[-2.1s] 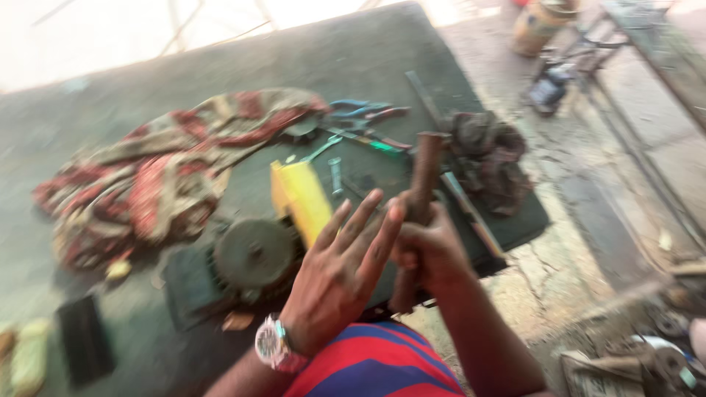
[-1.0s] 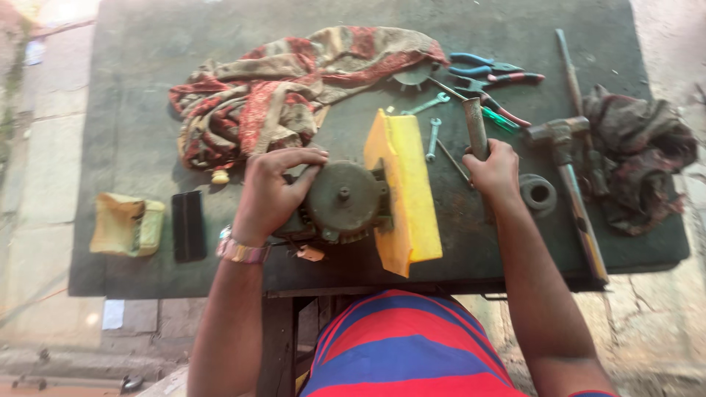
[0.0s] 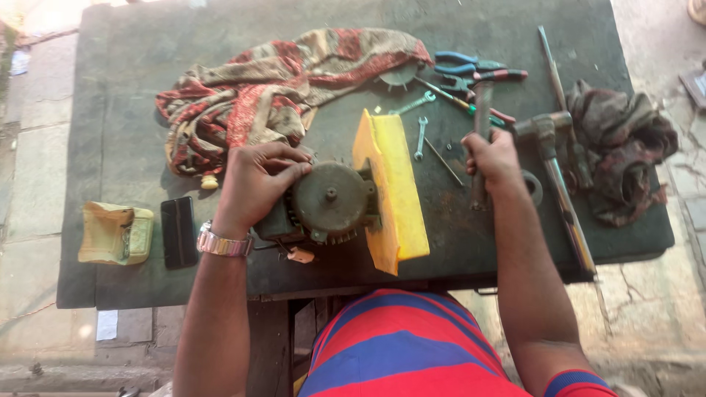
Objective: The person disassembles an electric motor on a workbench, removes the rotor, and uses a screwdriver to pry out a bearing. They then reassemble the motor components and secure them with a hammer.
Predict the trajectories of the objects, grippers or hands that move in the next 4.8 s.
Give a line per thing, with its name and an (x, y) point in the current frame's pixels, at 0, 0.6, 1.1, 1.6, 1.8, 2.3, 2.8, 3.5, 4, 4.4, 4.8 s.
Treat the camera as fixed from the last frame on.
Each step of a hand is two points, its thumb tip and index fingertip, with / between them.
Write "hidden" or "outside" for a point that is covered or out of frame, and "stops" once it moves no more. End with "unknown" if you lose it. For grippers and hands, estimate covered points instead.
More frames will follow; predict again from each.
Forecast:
rusty metal pipe: (481, 146) (500, 174) (498, 188) (530, 174) (506, 147) (474, 152) (431, 232) (452, 267) (478, 324) (447, 329) (410, 327)
motor housing with yellow base: (340, 201) (340, 201) (340, 201) (340, 201) (340, 201) (336, 196) (332, 194) (359, 224) (380, 231) (367, 250) (346, 251)
round motor end cover: (331, 196) (331, 196) (331, 196) (331, 196) (331, 196) (337, 190) (336, 189) (380, 221) (406, 230) (404, 249) hidden
rotor assembly with pump head and handle: hidden hidden hidden hidden hidden hidden hidden hidden (284, 235) (303, 233) (278, 248)
left hand: (305, 167)/(306, 158) (309, 167)/(314, 155) (368, 180)/(369, 168) (481, 172)/(477, 174) (421, 193)/(419, 160) (297, 239)/(264, 169) (297, 226)/(269, 164) (349, 255)/(340, 173) (382, 245)/(395, 186) (322, 264)/(314, 245) (300, 314)/(296, 311)
right hand: (465, 138)/(469, 140) (480, 167)/(484, 164) (469, 188)/(474, 182) (487, 184)/(490, 175) (475, 150)/(476, 149) (456, 157)/(474, 150) (398, 249)/(423, 205) (422, 257)/(441, 242) (464, 315)/(470, 298) (430, 325)/(437, 299) (392, 322)/(404, 294)

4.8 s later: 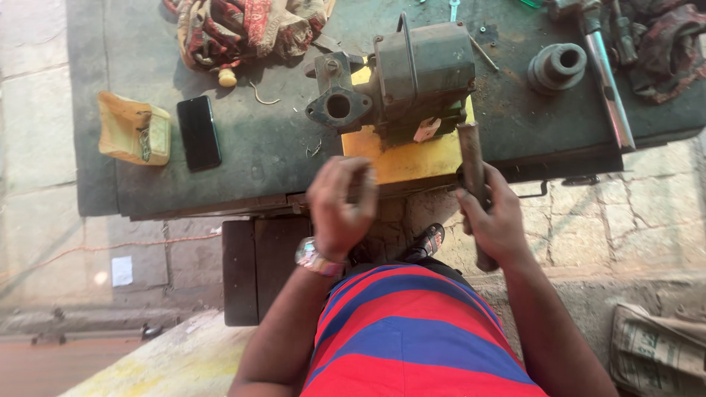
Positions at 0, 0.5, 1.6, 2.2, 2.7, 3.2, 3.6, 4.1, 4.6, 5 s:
rusty metal pipe: (477, 196) (443, 195) (478, 185) (480, 178) (446, 210) (511, 173) (505, 112) (527, 97) stops
motor housing with yellow base: (419, 86) (412, 89) (461, 75) (432, 81) (428, 89) (431, 82) (443, 77) (454, 58) (450, 49) (440, 47)
round motor end cover: hidden hidden (481, 67) (464, 74) (460, 80) (466, 74) (472, 69) (452, 79) (453, 74) (451, 71)
rotor assembly with pump head and handle: (344, 90) (327, 96) hidden (328, 60) (320, 69) (322, 62) (322, 71) (346, 63) (342, 66) (325, 68)
left hand: (369, 168)/(366, 162) (428, 148)/(413, 127) (451, 86)/(434, 19) (446, 88)/(434, 18) (444, 90)/(432, 23) (447, 87)/(432, 19) (424, 85)/(421, 15) (436, 96)/(425, 20) (432, 95)/(414, 20) (418, 103)/(406, 21)
right hand: (457, 192)/(467, 165) (424, 199)/(442, 164) (458, 213)/(443, 158) (460, 197)/(465, 146) (435, 230)/(421, 180) (492, 189)/(497, 138) (490, 128)/(490, 102) (436, 119)/(436, 39) (441, 119)/(438, 38) (448, 116)/(436, 41)

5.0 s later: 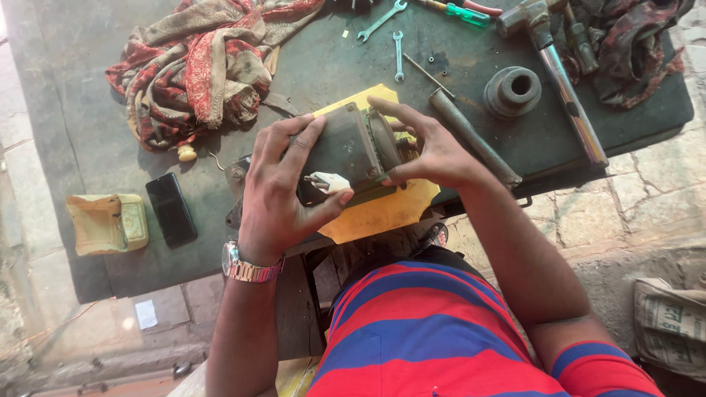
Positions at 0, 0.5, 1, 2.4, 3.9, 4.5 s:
rusty metal pipe: (474, 138) (474, 138) (474, 138) (474, 138) (479, 121) (508, 124)
motor housing with yellow base: (347, 157) (325, 159) (319, 168) (326, 161) (364, 146) (386, 152)
round motor end cover: (386, 141) (378, 149) (451, 119) (591, 120) (558, 134) (558, 134)
rotor assembly with pump head and handle: (239, 187) (216, 188) hidden (220, 147) (261, 170) (303, 169)
left hand: (348, 195)/(317, 119) (321, 201)/(287, 126) (292, 209)/(262, 134) (247, 182)/(238, 137) (387, 187)/(334, 111) (348, 218)/(270, 131)
right hand: (392, 184)/(371, 102) (378, 187)/(369, 115) (414, 163)/(438, 66) (650, 104)/(618, 89) (494, 124)/(501, 102) (496, 138)/(504, 124)

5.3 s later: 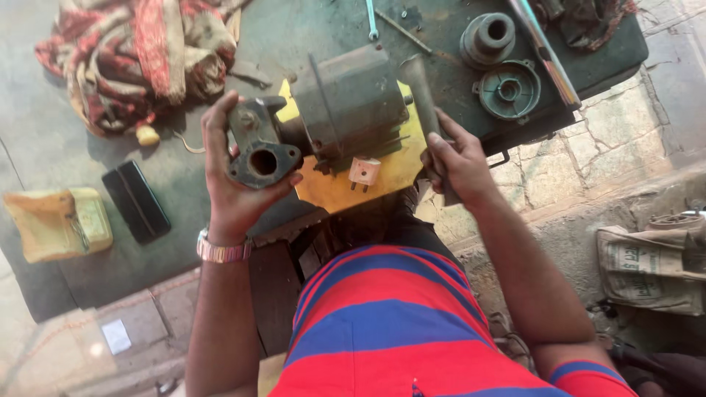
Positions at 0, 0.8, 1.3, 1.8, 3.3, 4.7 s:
rusty metal pipe: (431, 130) (417, 129) (445, 111) (452, 107) (415, 164) (415, 164)
motor housing with yellow base: (353, 112) (337, 120) (347, 114) (381, 108) (359, 129) (359, 129)
rotor assembly with pump head and handle: (267, 138) (248, 143) (244, 148) (230, 160) (265, 268) (247, 283)
left hand: (303, 176)/(233, 97) (286, 170)/(201, 102) (270, 172)/(193, 115) (242, 190)/(157, 138) (229, 288)/(243, 264) (228, 308)/(238, 271)
right hand: (434, 136)/(436, 107) (426, 126)/(419, 109) (439, 115)/(444, 95) (447, 116)/(454, 90) (298, 285)/(291, 255) (291, 289)/(287, 276)

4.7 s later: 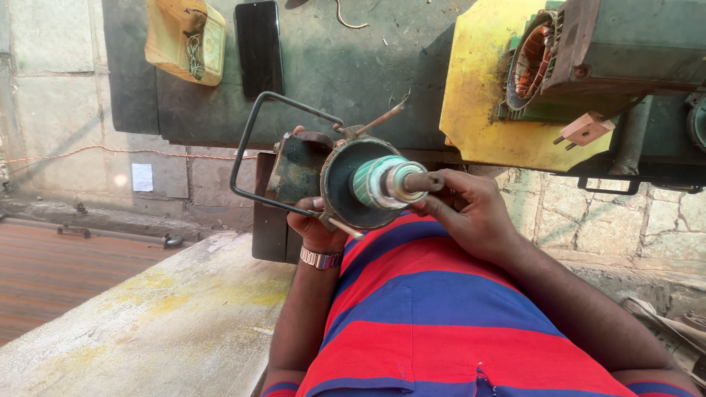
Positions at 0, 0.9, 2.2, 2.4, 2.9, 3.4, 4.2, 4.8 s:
rotor assembly with pump head and handle: (359, 182) (351, 172) (338, 197) (339, 196) (342, 197) (343, 193) stops
left hand: (314, 201)/(336, 169) (297, 193)/(321, 188) (295, 202)/(314, 194) (294, 201)/(311, 195) (294, 203)/(315, 198) (291, 202)/(315, 200) (292, 200)/(318, 191) (302, 209)/(324, 166)
right hand: (418, 205)/(417, 191) (429, 159)/(423, 164) (393, 217)/(393, 202) (392, 200)/(390, 195) (392, 217)/(391, 202) (394, 200)/(395, 198) (395, 214)/(400, 205) (402, 207)/(400, 199)

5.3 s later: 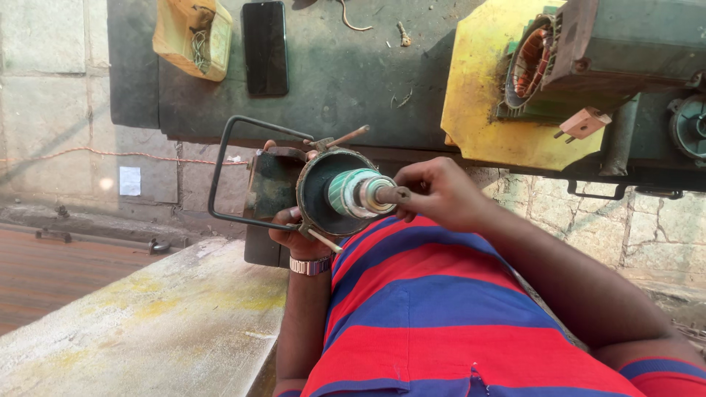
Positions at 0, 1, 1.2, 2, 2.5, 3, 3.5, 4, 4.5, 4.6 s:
rotor assembly with pump head and handle: (334, 191) (369, 161) (510, 148) outside outside hidden outside outside outside outside
left hand: (290, 211)/(314, 185) (322, 174)/(355, 145) (379, 162)/(400, 136) (659, 96)/outside unknown
right hand: (392, 203)/(387, 199) (466, 251)/(571, 113) (625, 220)/outside outside outside outside outside outside outside outside

